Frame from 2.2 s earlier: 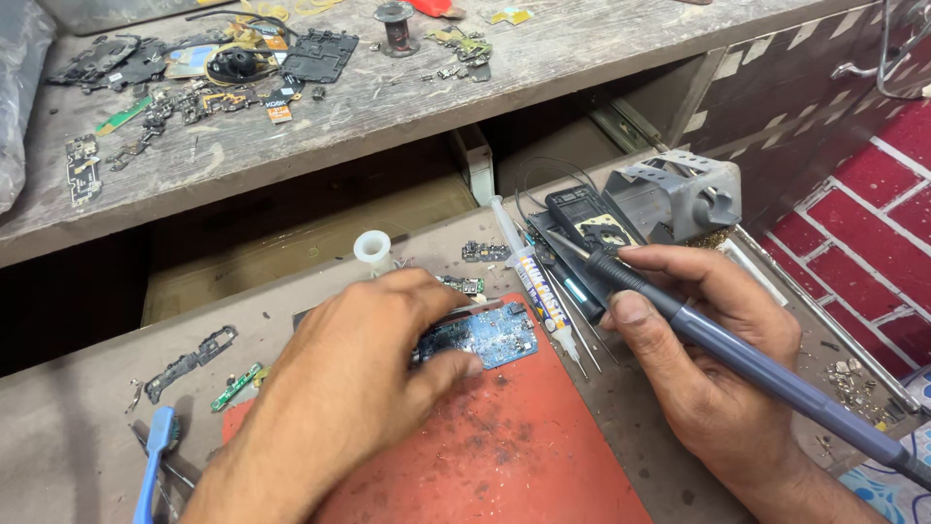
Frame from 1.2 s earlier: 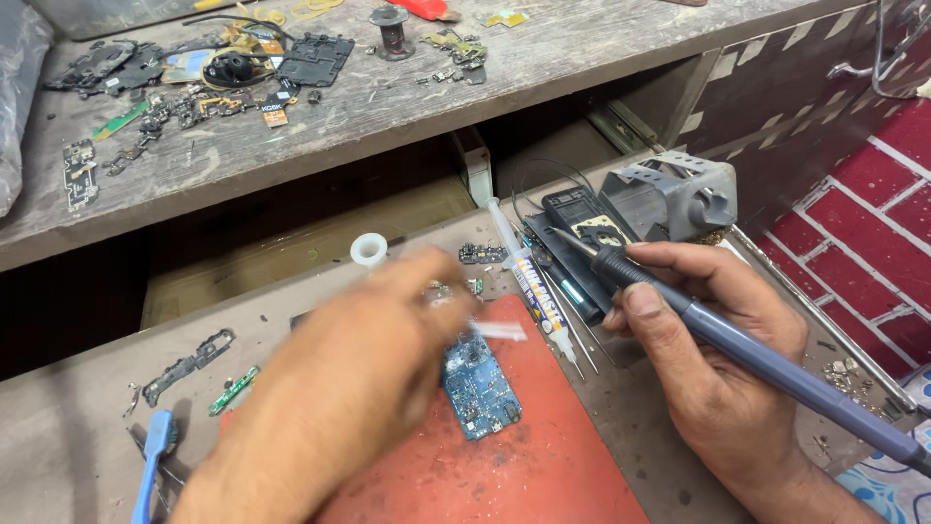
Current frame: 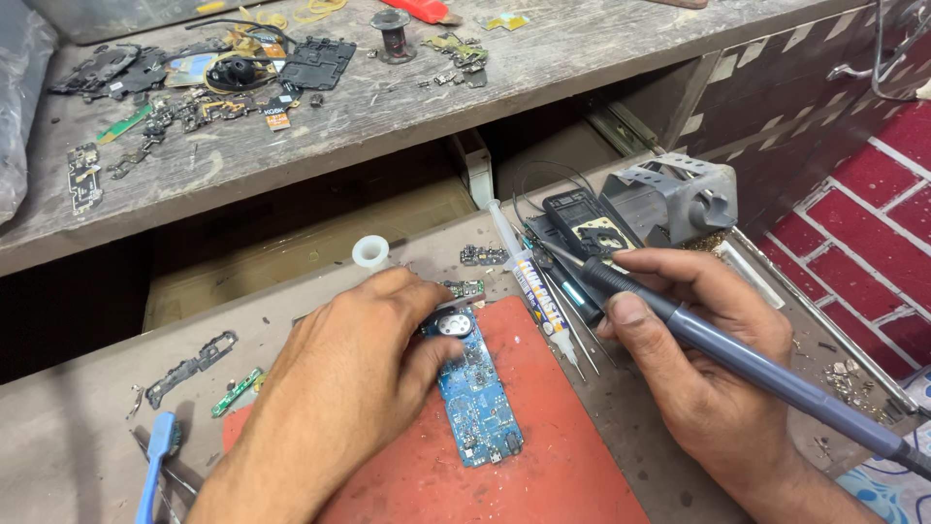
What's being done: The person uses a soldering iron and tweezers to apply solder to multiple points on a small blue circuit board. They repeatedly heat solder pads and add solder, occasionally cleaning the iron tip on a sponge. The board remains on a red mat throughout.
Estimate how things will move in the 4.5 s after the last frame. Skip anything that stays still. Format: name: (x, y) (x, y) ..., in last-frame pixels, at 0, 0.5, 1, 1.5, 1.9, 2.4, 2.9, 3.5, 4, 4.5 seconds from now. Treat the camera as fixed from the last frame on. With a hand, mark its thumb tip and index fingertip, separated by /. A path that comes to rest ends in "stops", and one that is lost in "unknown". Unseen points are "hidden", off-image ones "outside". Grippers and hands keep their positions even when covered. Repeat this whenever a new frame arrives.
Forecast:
grey-blue soldering iron: (730, 352) (719, 361) (719, 367) (719, 367) (720, 368) (719, 365) (715, 369) (704, 376) (694, 378) (696, 375)
metal tweezers: (457, 303) (464, 305) (460, 296) (432, 256) (427, 266) (431, 306) (431, 312) (420, 313) (412, 312) (412, 311)
left hand: (460, 347)/(446, 310) (445, 333)/(439, 302) (450, 328)/(450, 302) (446, 281)/(420, 265) (457, 311)/(433, 282) (461, 334)/(455, 313) (457, 337)/(457, 314) (458, 334)/(456, 315) (451, 338)/(454, 313) (449, 336)/(452, 311)
right hand: (624, 305)/(625, 264) (604, 321)/(598, 287) (591, 327)/(589, 294) (592, 326)/(589, 292) (597, 326)/(591, 292) (594, 328)/(586, 294) (587, 332)/(584, 299) (570, 355)/(561, 329) (553, 363)/(545, 336) (552, 367)/(545, 339)

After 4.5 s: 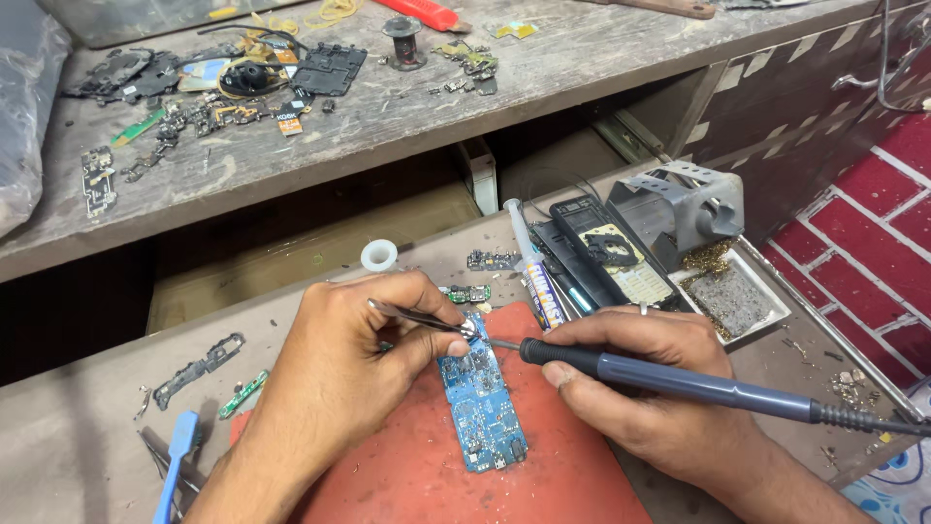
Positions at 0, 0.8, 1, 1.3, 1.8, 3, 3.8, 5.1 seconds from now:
metal tweezers: (419, 317) (413, 317) (416, 319) (417, 320) (417, 320) (415, 319) (393, 299) (276, 279)
small round speaker: (464, 327) (464, 327) (464, 327) (464, 327) (464, 327) (461, 334) (458, 325) (328, 327)
left hand: (456, 343)/(459, 318) (454, 343)/(449, 325) (457, 346)/(453, 330) (457, 346)/(450, 333) (455, 346)/(450, 333) (455, 348)/(450, 328) (442, 321)/(434, 307) (322, 307)/(312, 298)
right hand: (558, 374)/(550, 347) (556, 374)/(548, 345) (555, 375)/(548, 346) (555, 371)/(550, 342) (554, 374)/(550, 346) (552, 373)/(547, 343) (562, 361)/(557, 324) (567, 356)/(561, 321)

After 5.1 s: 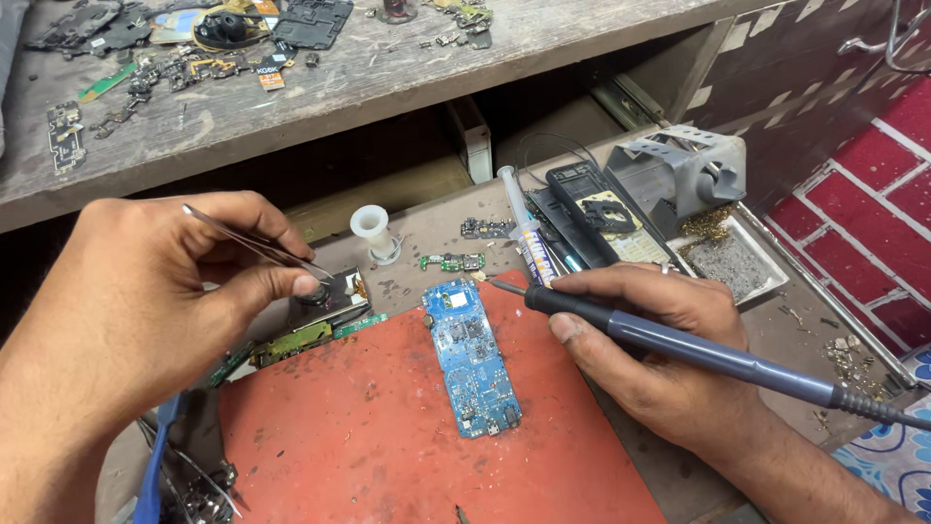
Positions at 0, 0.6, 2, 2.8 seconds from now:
metal tweezers: (258, 243) (352, 254) (368, 276) (367, 281)
left hand: (308, 273)/(297, 264) (396, 298)/(385, 283) (407, 330)/(396, 310) (410, 326)/(401, 295)

